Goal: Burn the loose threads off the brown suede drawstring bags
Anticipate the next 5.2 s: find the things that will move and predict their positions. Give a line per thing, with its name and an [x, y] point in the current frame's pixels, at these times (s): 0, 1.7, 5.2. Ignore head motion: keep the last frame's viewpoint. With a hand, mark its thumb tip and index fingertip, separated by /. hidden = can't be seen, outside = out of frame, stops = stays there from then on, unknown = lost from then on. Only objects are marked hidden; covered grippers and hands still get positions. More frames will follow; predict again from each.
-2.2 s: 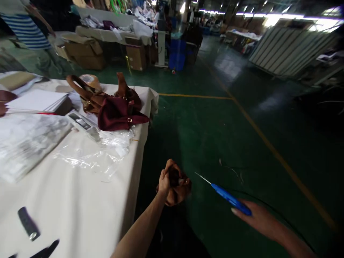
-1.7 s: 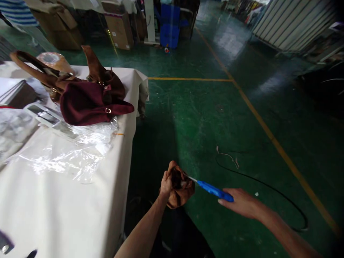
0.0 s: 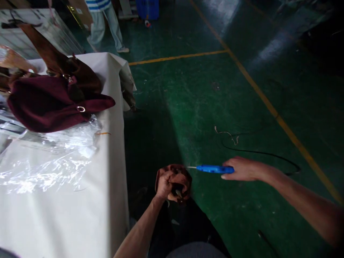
blue tool with thin metal nozzle: [214, 169] [221, 174] hidden
brown suede drawstring bag: [176, 183] hidden outside
black tool hose: [266, 154] [258, 160] hidden
right hand: [224, 174]/[229, 174] [233, 182]/[241, 187] unknown

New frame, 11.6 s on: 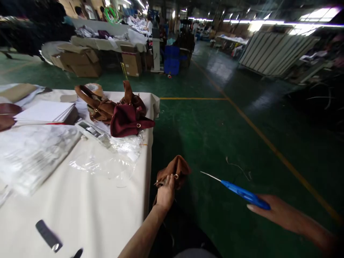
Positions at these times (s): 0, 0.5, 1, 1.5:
blue tool with thin metal nozzle: [245, 194] [233, 191] [230, 191] [227, 203]
brown suede drawstring bag: [175, 173] [184, 185] [175, 187] [170, 184]
black tool hose: hidden [288, 193] [302, 222] hidden
left hand: [170, 188]/[174, 175] [177, 195]/[175, 186] [164, 185]/[168, 185] [165, 183]/[168, 182]
right hand: [252, 208]/[256, 216] [240, 201]/[244, 204] [238, 211]/[243, 214] [241, 218]/[245, 219]

